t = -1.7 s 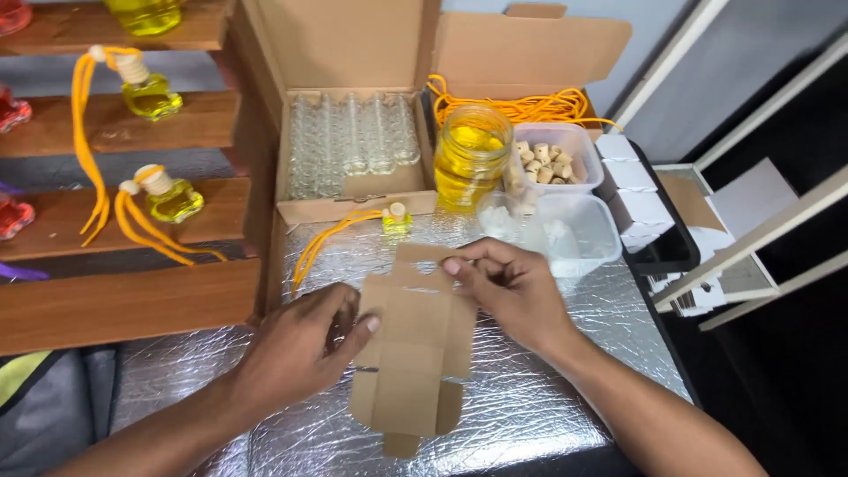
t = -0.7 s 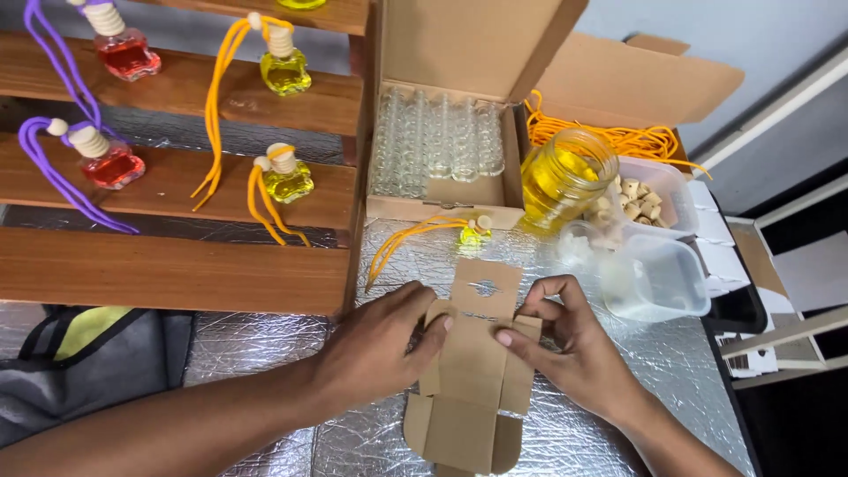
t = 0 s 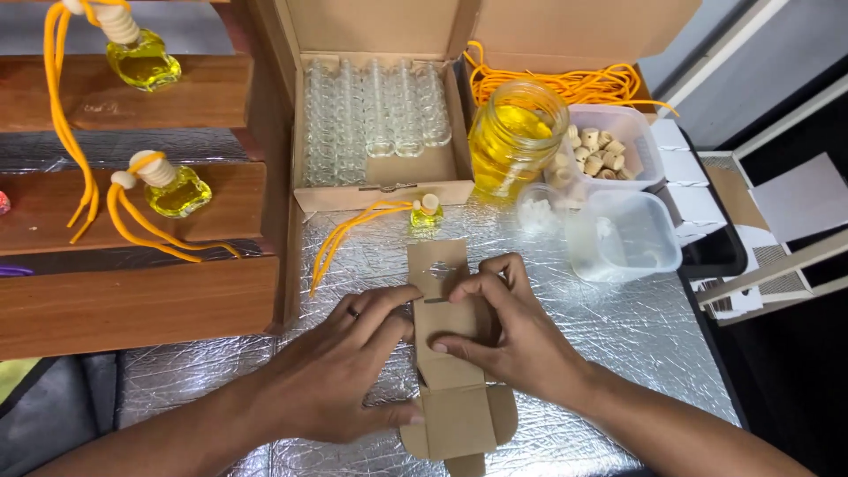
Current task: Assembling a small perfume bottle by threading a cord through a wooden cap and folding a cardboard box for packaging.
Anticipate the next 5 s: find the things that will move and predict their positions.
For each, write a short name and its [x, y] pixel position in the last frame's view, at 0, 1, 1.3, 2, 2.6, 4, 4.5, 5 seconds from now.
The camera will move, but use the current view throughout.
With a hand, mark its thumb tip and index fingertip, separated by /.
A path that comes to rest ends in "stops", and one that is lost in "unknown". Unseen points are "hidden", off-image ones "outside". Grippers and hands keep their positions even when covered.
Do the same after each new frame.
small folding cardboard box: [448, 338] [428, 341] [421, 334] [432, 338] [427, 332] [421, 321] [422, 328] [422, 328]
left hand: [424, 421]/[409, 340] [413, 368]/[381, 352] [400, 353]/[385, 327] [409, 363]/[393, 351] [400, 358]/[379, 348] [400, 352]/[391, 272] [405, 353]/[402, 285] [403, 357]/[400, 284]
right hand: [439, 350]/[455, 303] [484, 354]/[436, 300] [477, 372]/[451, 326] [488, 387]/[444, 332] [488, 356]/[461, 284] [455, 355]/[446, 281] [458, 359]/[446, 291] [454, 357]/[445, 291]

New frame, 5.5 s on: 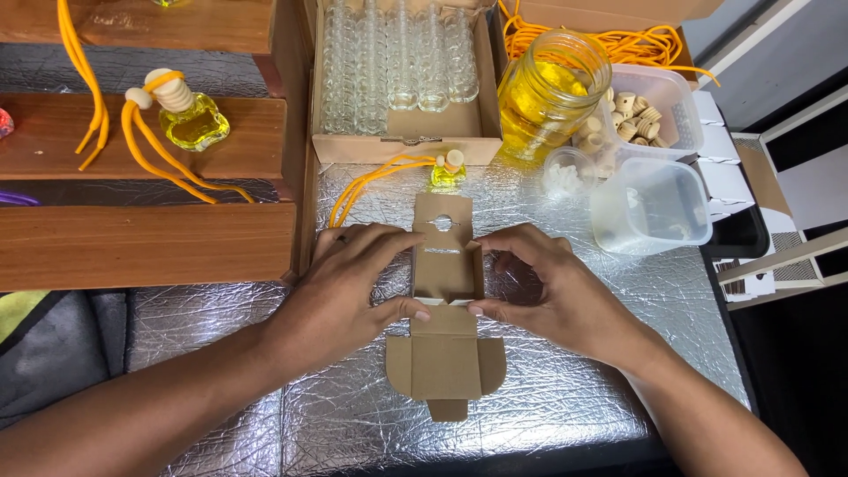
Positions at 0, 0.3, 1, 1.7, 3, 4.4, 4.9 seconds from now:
small folding cardboard box: [445, 285] [446, 284] [446, 285] [447, 287] [465, 320] [460, 331] [453, 326]
left hand: [427, 315]/[425, 239] [429, 309]/[424, 240] [424, 315]/[414, 249] [423, 318]/[405, 238] [421, 325]/[436, 246] [431, 380]/[444, 280] [437, 381]/[433, 285]
right hand: [474, 318]/[473, 249] [475, 320]/[475, 247] [478, 321]/[484, 243] [477, 317]/[481, 250] [475, 359]/[453, 284] [448, 401]/[444, 298] [450, 452]/[445, 365]

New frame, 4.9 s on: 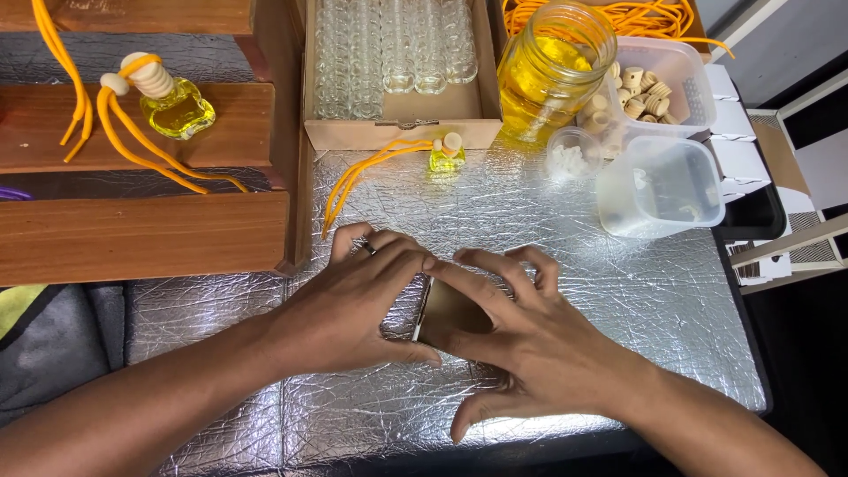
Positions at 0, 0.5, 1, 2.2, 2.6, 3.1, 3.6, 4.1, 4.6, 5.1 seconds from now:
small folding cardboard box: [453, 315] [461, 280] [467, 272] [463, 278] [464, 281] [458, 275] [458, 274] [455, 274] [451, 266] [450, 254]
left hand: [438, 372]/[432, 274] [428, 319]/[413, 280] [426, 320]/[417, 306] [427, 336]/[444, 245] [426, 340]/[441, 259] [425, 338]/[439, 254] [423, 332]/[434, 250] [420, 330]/[429, 250] [423, 316]/[419, 232] [419, 303]/[412, 233]
right hand: [450, 444]/[444, 355] [469, 347]/[452, 297] [503, 316]/[491, 311] [499, 345]/[485, 264] [503, 349]/[480, 272] [500, 335]/[486, 264] [496, 338]/[487, 274] [489, 341]/[482, 264] [487, 325]/[485, 257] [493, 303]/[483, 251]

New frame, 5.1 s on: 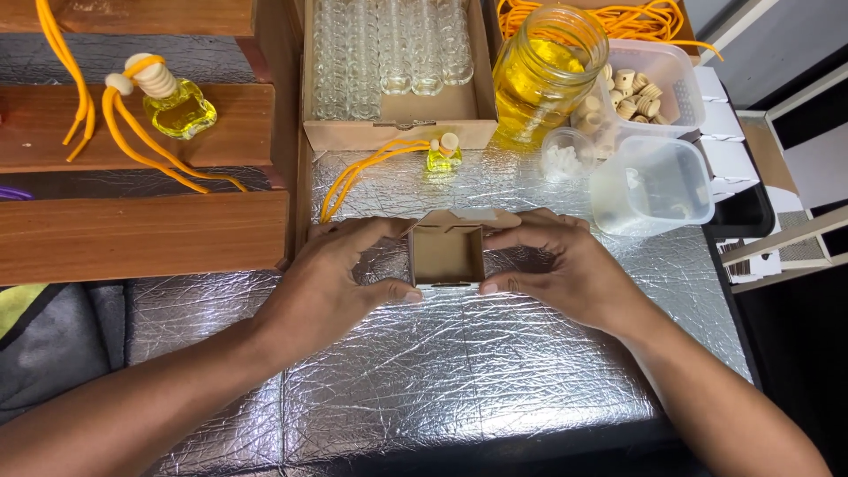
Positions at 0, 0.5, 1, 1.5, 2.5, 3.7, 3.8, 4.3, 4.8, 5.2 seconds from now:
small folding cardboard box: [447, 252] [444, 242] [446, 256] [447, 258] [444, 259] [453, 270] stops
left hand: [417, 300]/[409, 231] [415, 286]/[399, 242] [412, 298]/[411, 236] [415, 303]/[400, 228] [414, 298]/[409, 240] [425, 321]/[415, 254] [427, 322]/[414, 258] [424, 324]/[414, 257] [426, 322]/[415, 255] [423, 319]/[405, 255]
right hand: [489, 300]/[480, 249] [486, 287]/[476, 228] [483, 307]/[474, 249] [482, 306]/[481, 259] [480, 305]/[487, 253] [433, 329]/[445, 265] [435, 324]/[444, 266] [441, 325]/[419, 287] [440, 320]/[419, 286] [531, 281]/[525, 287]

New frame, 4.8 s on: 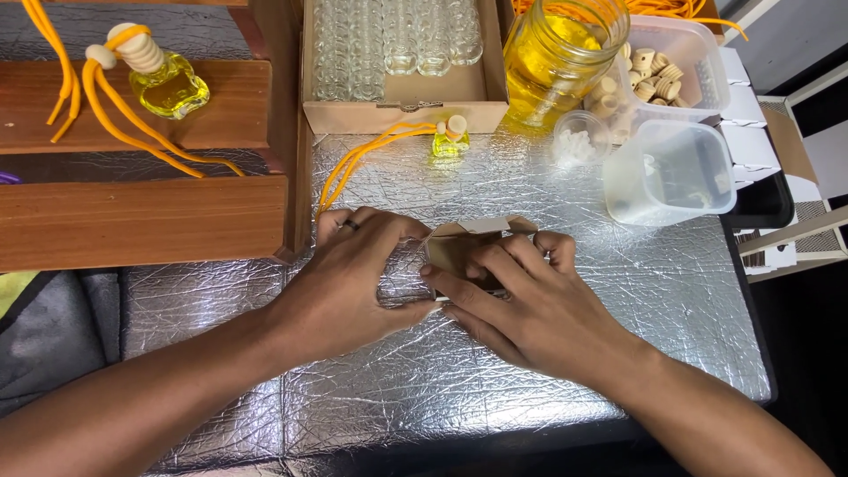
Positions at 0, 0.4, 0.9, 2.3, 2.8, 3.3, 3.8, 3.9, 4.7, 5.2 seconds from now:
small folding cardboard box: [464, 258] [461, 255] [465, 264] [458, 272] [457, 267] [455, 272] [465, 276] [468, 276] [474, 254] [478, 251]
small yellow perfume bottle with orange cord: [450, 139] [450, 139] [450, 139] [450, 139] [450, 139] [450, 139] [450, 139] [450, 139] [449, 142] [458, 119]
left hand: [434, 313]/[423, 244] [431, 310]/[412, 244] [429, 318]/[417, 249] [430, 327]/[413, 252] [432, 322]/[415, 252] [434, 329]/[421, 258] [438, 334]/[426, 261] [437, 335]/[423, 259] [444, 307]/[417, 250] [446, 306]/[414, 249]
right hand: [449, 311]/[428, 276] [544, 272]/[537, 278] [509, 304]/[516, 288] [494, 328]/[508, 268] [461, 344]/[475, 307] [464, 304]/[475, 303] [459, 332]/[459, 310] [486, 335]/[484, 317] [455, 157]/[443, 139] [458, 138]/[481, 121]

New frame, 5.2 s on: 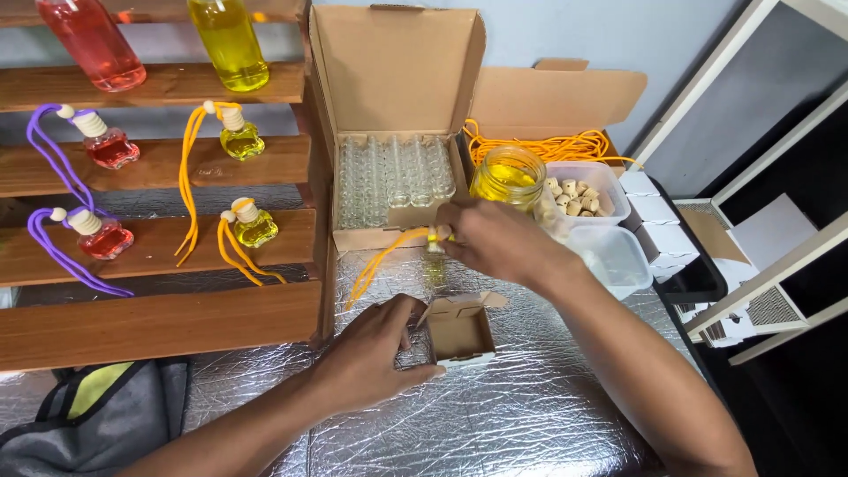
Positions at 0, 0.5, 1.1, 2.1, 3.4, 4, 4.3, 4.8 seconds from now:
small folding cardboard box: [461, 330] [443, 327] stops
small yellow perfume bottle with orange cord: [441, 236] [454, 314] [442, 319] [440, 320] [434, 332] [436, 335] [437, 336] [444, 336]
left hand: [440, 376]/[413, 332] [435, 355]/[404, 321] [430, 356]/[403, 302] [424, 360]/[402, 334] [418, 372]/[413, 321] [418, 375]/[408, 327] [417, 368]/[410, 325] [417, 367]/[427, 315]
right hand: [439, 249]/[453, 237] [442, 327]/[422, 295] [450, 315]/[462, 305] [436, 335]/[453, 335] [438, 354]/[415, 330] [434, 350]/[424, 331] [447, 338]/[435, 321] [460, 333]/[439, 313]

